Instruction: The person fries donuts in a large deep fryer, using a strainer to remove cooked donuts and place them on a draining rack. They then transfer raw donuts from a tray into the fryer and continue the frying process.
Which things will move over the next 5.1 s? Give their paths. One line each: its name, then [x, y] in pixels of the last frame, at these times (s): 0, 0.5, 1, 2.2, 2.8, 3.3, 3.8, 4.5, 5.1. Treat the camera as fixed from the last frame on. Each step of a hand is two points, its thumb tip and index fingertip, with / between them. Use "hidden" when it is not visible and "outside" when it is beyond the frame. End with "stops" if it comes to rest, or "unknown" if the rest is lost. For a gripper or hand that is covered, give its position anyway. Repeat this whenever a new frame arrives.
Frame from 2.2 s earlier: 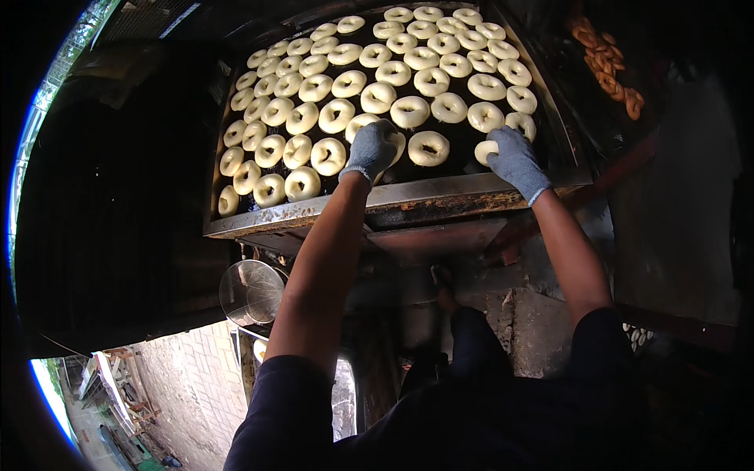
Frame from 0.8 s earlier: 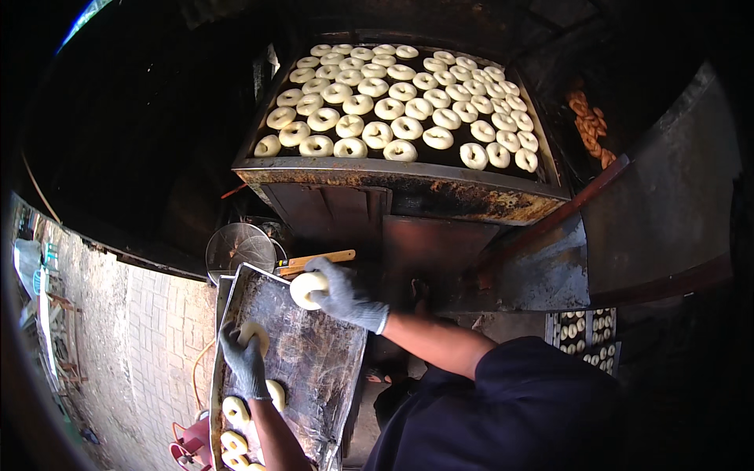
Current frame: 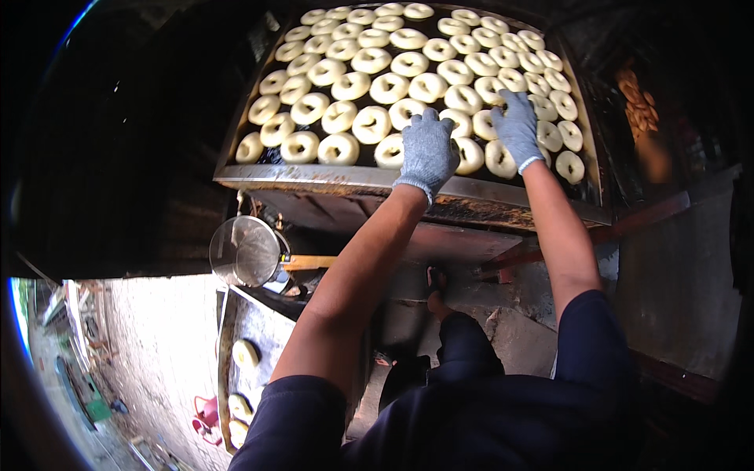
raw dough ring: [464, 155] [454, 161] [444, 167] [444, 167] [444, 167] [444, 167] [444, 167] [444, 167] hidden
raw dough ring: [271, 438] [271, 438] [271, 438] [271, 438] [271, 438] [263, 417] [419, 125] [451, 129] hidden
left hand: [446, 146]/[444, 133] [233, 402]/[233, 398] [280, 396]/[270, 393] [335, 266]/[328, 250] outside/[392, 469] [325, 443]/[326, 441] [335, 417]/[337, 417] [332, 405]/[332, 404] [396, 367]/[390, 364]
right hand: [494, 109]/[499, 95] [283, 354]/[276, 343] [261, 364]/[255, 351] [486, 171]/[489, 158] [262, 408]/[262, 392] [270, 419]/[255, 409] [419, 131]/[419, 115] [531, 348]/[533, 343] [487, 448]/[485, 450]

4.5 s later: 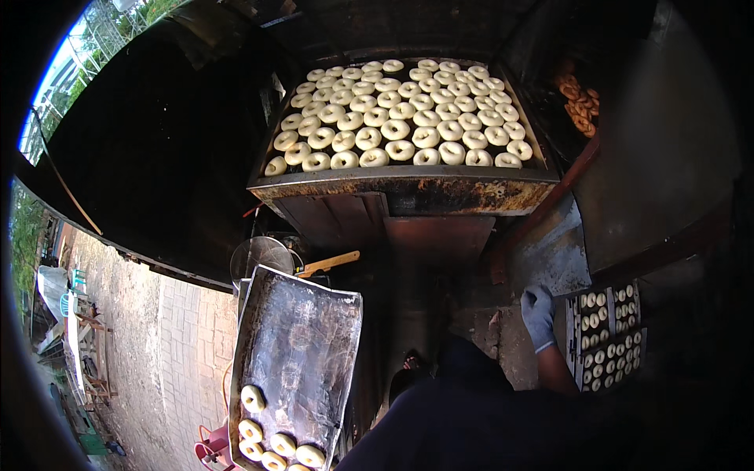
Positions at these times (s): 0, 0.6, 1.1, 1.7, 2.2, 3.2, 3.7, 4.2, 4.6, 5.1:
left hand: [346, 397]/[347, 399] [406, 361]/[401, 360] [515, 340]/[508, 335] [592, 305]/[587, 296] [644, 225]/[641, 221] [653, 182]/[647, 188] [655, 182]/[652, 189] [655, 177]/[653, 184] [652, 181]/[650, 185] [621, 124]/[618, 124]
right hand: [524, 299]/[525, 295] [512, 451]/[511, 455] [556, 416]/[553, 419] [589, 407]/[587, 409] [657, 316]/[656, 317] [675, 217]/[673, 217] [658, 163]/[654, 160] [638, 182]/[637, 182] [633, 157]/[630, 155] [602, 76]/[595, 69]

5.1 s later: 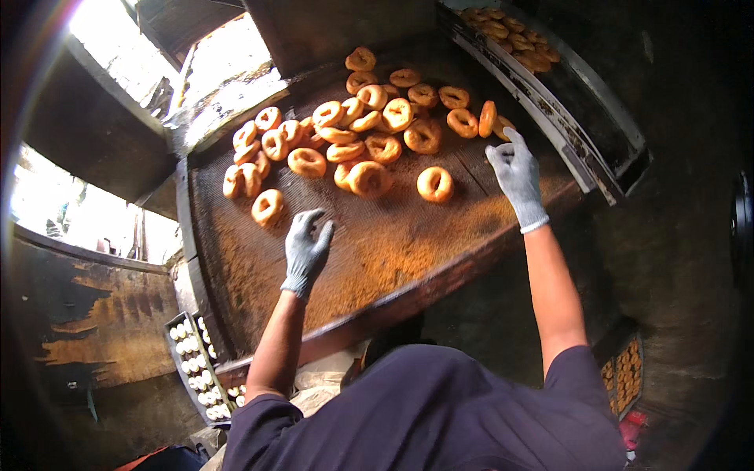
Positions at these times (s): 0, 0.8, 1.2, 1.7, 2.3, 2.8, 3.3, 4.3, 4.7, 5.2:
fried brown donut: [503, 127] [572, 73] [562, 69] [551, 65] [538, 60] stops
fried brown donut: [370, 179] [435, 149] [568, 76] stops
fried brown donut: [435, 184] [435, 184] [435, 184] [429, 194] [453, 177] [581, 138] [576, 109] stops
fried brown donut: [383, 147] [383, 147] [383, 147] [383, 147] [456, 90] [570, 79] stops
fried brown donut: hidden hidden [360, 172] [360, 172] [360, 172] [360, 172] [360, 172] [363, 166] [624, 119] [593, 111]
left hand: [329, 222]/[320, 211] [428, 148]/[408, 139] [569, 57]/[556, 53] [428, 178]/[406, 172] [457, 176]/[439, 163] [575, 123]/[564, 117] [530, 118]/[518, 114] [367, 153]/[352, 148] [610, 136]/[618, 109] [500, 114]/[499, 105]
right hand: [490, 148]/[506, 130] [567, 69]/[562, 61] [589, 76]/[575, 60] [525, 71]/[521, 67] [481, 92]/[475, 76] [588, 106]/[583, 99] [563, 85]/[563, 83] [587, 99]/[585, 89] [614, 99]/[609, 91] [552, 76]/[542, 71]

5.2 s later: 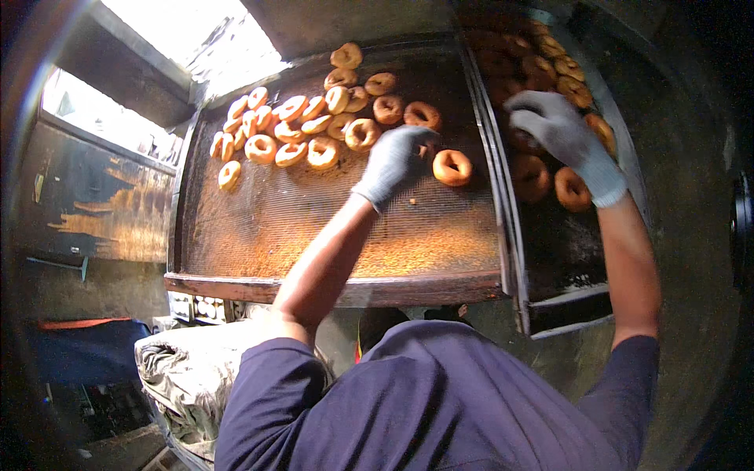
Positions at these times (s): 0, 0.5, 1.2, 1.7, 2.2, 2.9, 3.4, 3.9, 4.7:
fried brown donut: [451, 167] [437, 186] [608, 216] [594, 258] [600, 259] [600, 259] [600, 259] hidden hidden
fried brown donut: [363, 134] [377, 142] [585, 237] [561, 256] [561, 256] [563, 250] [565, 242] hidden hidden
fried brown donut: [417, 148] [417, 148] [417, 148] [417, 148] [416, 151] [631, 244] [636, 272] hidden hidden
metal tray of fried donuts: [560, 159] [560, 159] [560, 159] [560, 159] [560, 159] [560, 159] [579, 153] [560, 158] [603, 397]
left hand: [429, 153]/[434, 141] [373, 139]/[367, 128] [592, 201]/[589, 175] [521, 231]/[531, 207] [306, 176]/[308, 171] [542, 288]/[546, 269] [557, 305]/[556, 288] [507, 119]/[524, 126] [569, 162]/[583, 175]
right hand: [521, 120]/[516, 111] [441, 185]/[458, 181] [612, 243]/[623, 218] [592, 237]/[597, 230] [419, 142]/[426, 149] [633, 251]/[641, 246] [590, 279]/[588, 264] [569, 309]/[565, 313] [374, 445]/[432, 458]

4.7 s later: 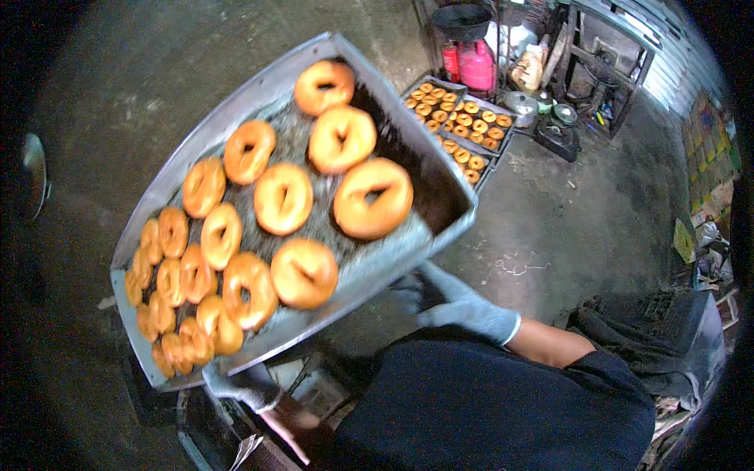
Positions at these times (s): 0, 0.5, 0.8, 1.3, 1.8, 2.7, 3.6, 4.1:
metal tray of fried donuts: [265, 224] [223, 283] [292, 285] [362, 258] [353, 250] [286, 344] hidden hidden
left hand: [211, 362]/[211, 347] [165, 374]/[170, 351] [234, 343]/[234, 346] [302, 347]/[307, 350] [300, 331]/[304, 330] outside unknown
right hand: [413, 311]/[396, 257] [427, 320]/[429, 313] [488, 285]/[488, 291] [466, 207]/[465, 208] [445, 215]/[447, 215] [305, 420]/[312, 415] outside unknown

